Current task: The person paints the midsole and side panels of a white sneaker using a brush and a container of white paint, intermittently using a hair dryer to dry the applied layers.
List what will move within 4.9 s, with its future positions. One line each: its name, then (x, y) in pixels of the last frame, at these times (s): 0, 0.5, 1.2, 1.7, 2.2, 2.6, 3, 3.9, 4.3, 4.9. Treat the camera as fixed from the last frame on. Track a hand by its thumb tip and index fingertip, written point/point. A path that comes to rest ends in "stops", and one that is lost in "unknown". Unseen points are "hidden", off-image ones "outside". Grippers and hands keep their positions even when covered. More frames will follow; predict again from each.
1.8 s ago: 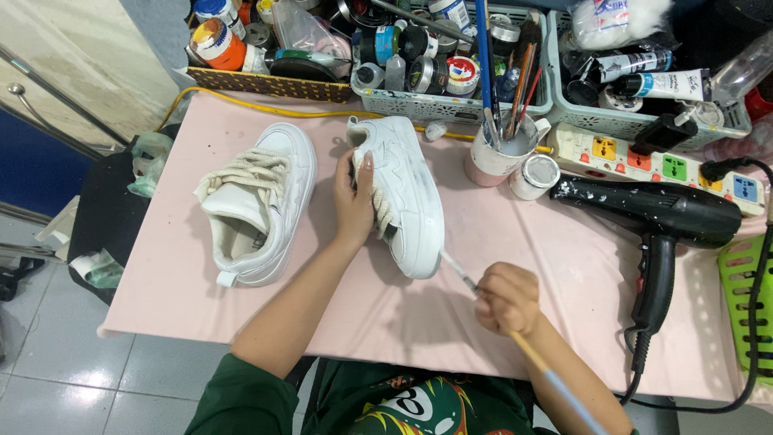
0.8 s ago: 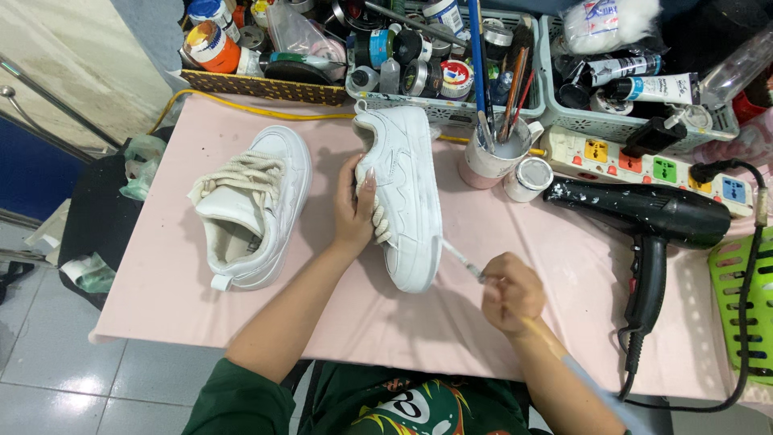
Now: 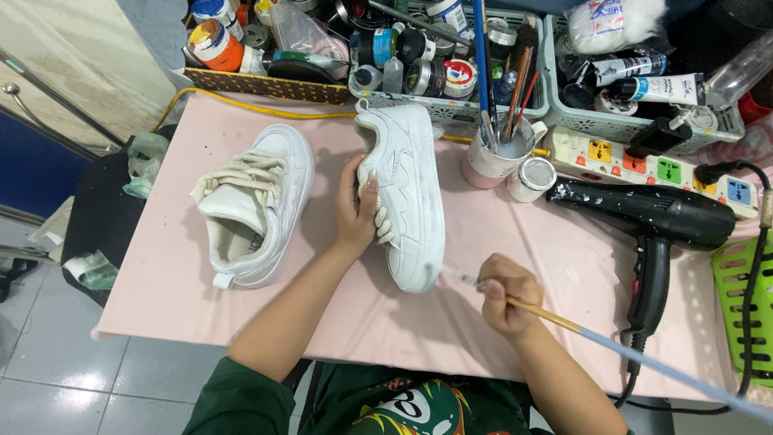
long blue and wood paintbrush: (568, 325) (582, 297) (549, 329) (531, 342) (523, 350) (554, 317) (569, 346) (601, 252) (573, 238) (521, 233)
left hand: (371, 183)/(367, 159) (372, 186)/(368, 161) (371, 187)/(366, 162) (371, 187)/(367, 163) (371, 188)/(366, 162) (367, 179)/(363, 158) (367, 176)/(362, 157) (364, 168)/(368, 157) stops
right hand: (487, 278)/(497, 290) (507, 260)/(510, 267) (496, 280)/(507, 285) (487, 273)/(489, 289) (486, 287)/(496, 299) (507, 271)/(511, 276) (466, 291)/(482, 298) (558, 182)/(567, 170) (544, 190)/(546, 178) (649, 237)/(689, 236)

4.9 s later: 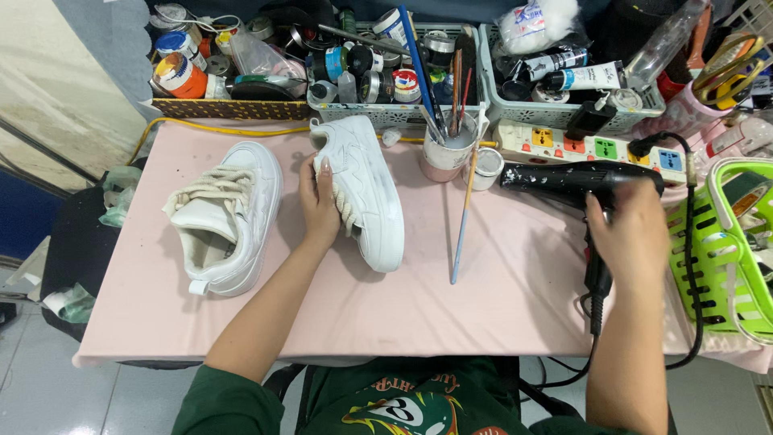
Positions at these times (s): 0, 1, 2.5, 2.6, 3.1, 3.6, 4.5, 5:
white sneaker: (362, 192) (382, 199) stops
black hair dryer: (594, 191) (582, 177) (569, 225) (566, 228) (559, 266) (565, 274) (576, 227) (588, 231)
left hand: (324, 167)/(327, 156) (351, 167)/(355, 156) (350, 169)/(355, 158) (350, 168)/(355, 158) (349, 169)/(355, 157) (348, 169)/(355, 157) (349, 169)/(353, 159) (364, 171)/(356, 152)
right hand: (588, 204)/(621, 199) (588, 237)/(607, 214) (571, 252)/(605, 216) (569, 261)/(599, 220) (588, 270)/(607, 235) (598, 271)/(621, 234) (575, 261)/(614, 217) (582, 263)/(627, 211)

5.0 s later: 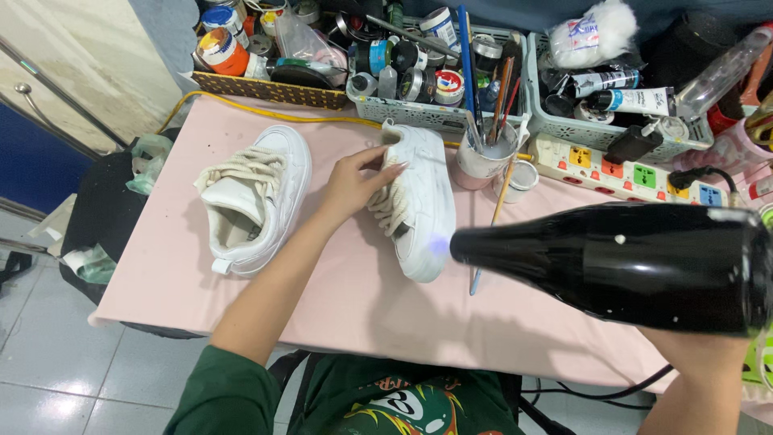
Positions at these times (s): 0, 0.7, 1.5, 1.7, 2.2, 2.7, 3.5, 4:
black hair dryer: (628, 263) (618, 248) (561, 224) (573, 221) (599, 215) (602, 211) (598, 245) (604, 216)
left hand: (400, 172)/(392, 151) (390, 174)/(386, 156) (383, 175)/(384, 156) (384, 176)/(384, 157) (397, 175)/(397, 154) stops
right hand: (617, 295)/(675, 249) (611, 281)/(663, 229) (608, 269)/(619, 238) (618, 262)/(631, 230) (616, 254)/(642, 223) (610, 249)/(640, 220) (619, 273)/(642, 243) (604, 253)/(641, 220)

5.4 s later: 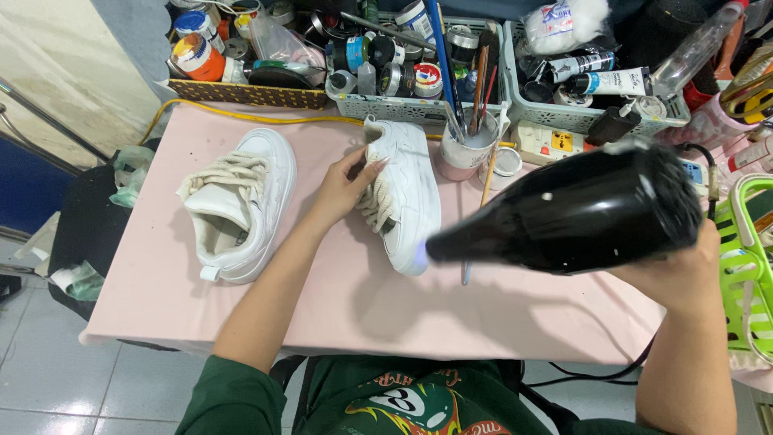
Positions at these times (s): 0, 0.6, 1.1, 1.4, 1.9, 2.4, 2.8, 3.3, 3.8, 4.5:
long blue and wood paintbrush: (486, 193) (486, 193) (486, 193) (486, 193) (486, 193) (486, 193) (486, 193) (518, 209) (648, 202) (606, 129)
black hair dryer: (580, 215) (560, 239) (602, 223) (559, 242) (596, 203) (649, 191) (626, 202) stops
left hand: (379, 167)/(381, 152) (378, 167)/(378, 149) (378, 168)/(379, 151) (376, 169)/(377, 152) (375, 168)/(378, 159) (370, 164)/(370, 152) (369, 164)/(369, 151) (367, 168)/(364, 155) (368, 181)/(362, 159) (365, 183)/(357, 163)
right hand: (589, 244)/(623, 204) (586, 255)/(608, 215) (603, 239)/(642, 192) (590, 252)/(602, 229) (593, 236)/(633, 204) (623, 246)/(657, 234) (618, 222)/(654, 211) (510, 195)/(520, 171) (622, 153)/(613, 163) (540, 148)/(549, 150)

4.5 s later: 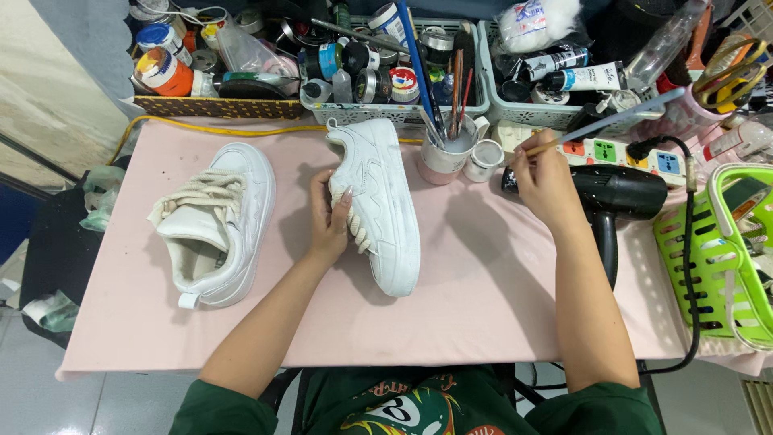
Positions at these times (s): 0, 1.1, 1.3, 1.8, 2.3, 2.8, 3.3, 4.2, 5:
long blue and wood paintbrush: (580, 133) (585, 161) (563, 166) (630, 156) (601, 170) (523, 318) (502, 338) (532, 331) (476, 358)
small white paint jar: (483, 160) (486, 182) stops
right hand: (519, 150)/(527, 152) (519, 162)/(530, 163) (511, 169)/(522, 168) (561, 150)/(569, 154) (572, 153)/(569, 158) (440, 288)/(452, 280) (442, 308)/(447, 308) (442, 313)/(445, 307) (441, 302)/(459, 316)

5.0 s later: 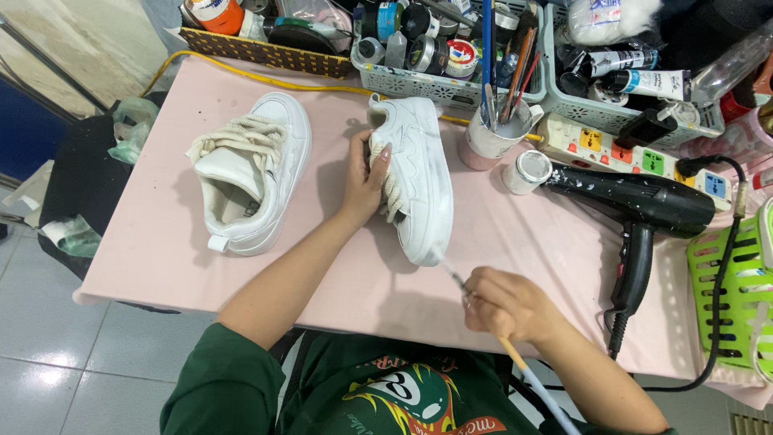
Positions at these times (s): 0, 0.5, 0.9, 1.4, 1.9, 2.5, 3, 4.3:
long blue and wood paintbrush: (510, 349) (512, 358) (558, 322) (545, 335) (552, 338) (605, 258) (602, 258) (610, 279)
left hand: (387, 152)/(379, 136) (387, 152)/(379, 136) (388, 159)/(380, 137) (390, 167)/(380, 143) stops
right hand: (475, 289)/(494, 305) (463, 304)/(479, 312) (492, 256)/(503, 265) (479, 273)/(499, 276) (480, 293)/(492, 292) (502, 235)/(521, 225) (506, 234)/(523, 227) (503, 253)/(519, 245)

